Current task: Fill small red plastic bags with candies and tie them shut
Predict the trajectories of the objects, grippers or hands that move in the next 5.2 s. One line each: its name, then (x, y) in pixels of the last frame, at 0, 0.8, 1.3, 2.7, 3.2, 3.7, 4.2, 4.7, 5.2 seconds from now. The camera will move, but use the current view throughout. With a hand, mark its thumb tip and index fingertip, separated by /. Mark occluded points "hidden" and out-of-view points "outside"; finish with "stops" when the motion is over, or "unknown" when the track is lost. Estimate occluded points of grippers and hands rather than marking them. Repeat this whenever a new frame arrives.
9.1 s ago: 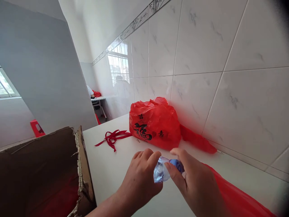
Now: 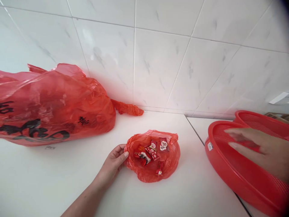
small red plastic bag: (153, 157) (153, 157) (152, 158) (165, 146) (169, 160) (171, 163) (168, 163) (166, 163) (166, 161)
left hand: (130, 152)/(131, 149) (130, 153)/(131, 151) (129, 153)/(131, 151) (124, 123)/(123, 125) (159, 118)/(150, 124) (157, 140)/(157, 143) (149, 131)/(146, 137) (154, 141)/(157, 145) (148, 142)/(150, 141)

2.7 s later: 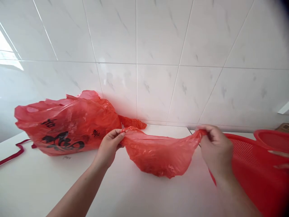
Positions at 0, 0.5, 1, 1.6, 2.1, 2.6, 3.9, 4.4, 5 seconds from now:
small red plastic bag: (160, 154) (159, 163) (163, 167) (161, 168) (163, 171) (161, 167) (88, 177) hidden hidden
left hand: (127, 134)/(126, 136) (150, 129)/(145, 134) (152, 148)/(152, 150) (147, 141)/(145, 146) (151, 150)/(154, 154) (147, 151)/(149, 150) (87, 168)/(97, 169) unknown
right hand: (199, 134)/(195, 128) (164, 134)/(160, 128) (159, 143)/(159, 146) (158, 142)/(150, 147) (163, 149)/(157, 139) (161, 140)/(156, 135) unknown

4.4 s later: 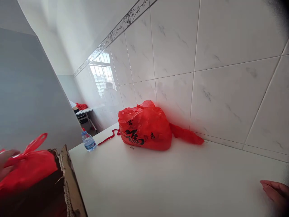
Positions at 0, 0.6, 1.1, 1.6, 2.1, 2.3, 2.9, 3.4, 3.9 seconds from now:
small red plastic bag: (186, 135) (186, 135) (205, 143) (210, 159) (205, 160) (219, 164) (227, 168) (222, 169) (213, 177)

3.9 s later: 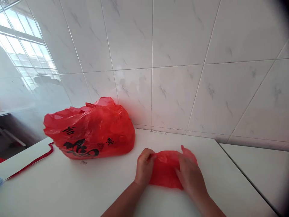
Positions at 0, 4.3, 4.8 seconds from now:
small red plastic bag: (169, 169) (183, 186) (200, 195)
left hand: (154, 156)/(157, 158) (153, 169)/(148, 156) (159, 179)/(153, 159)

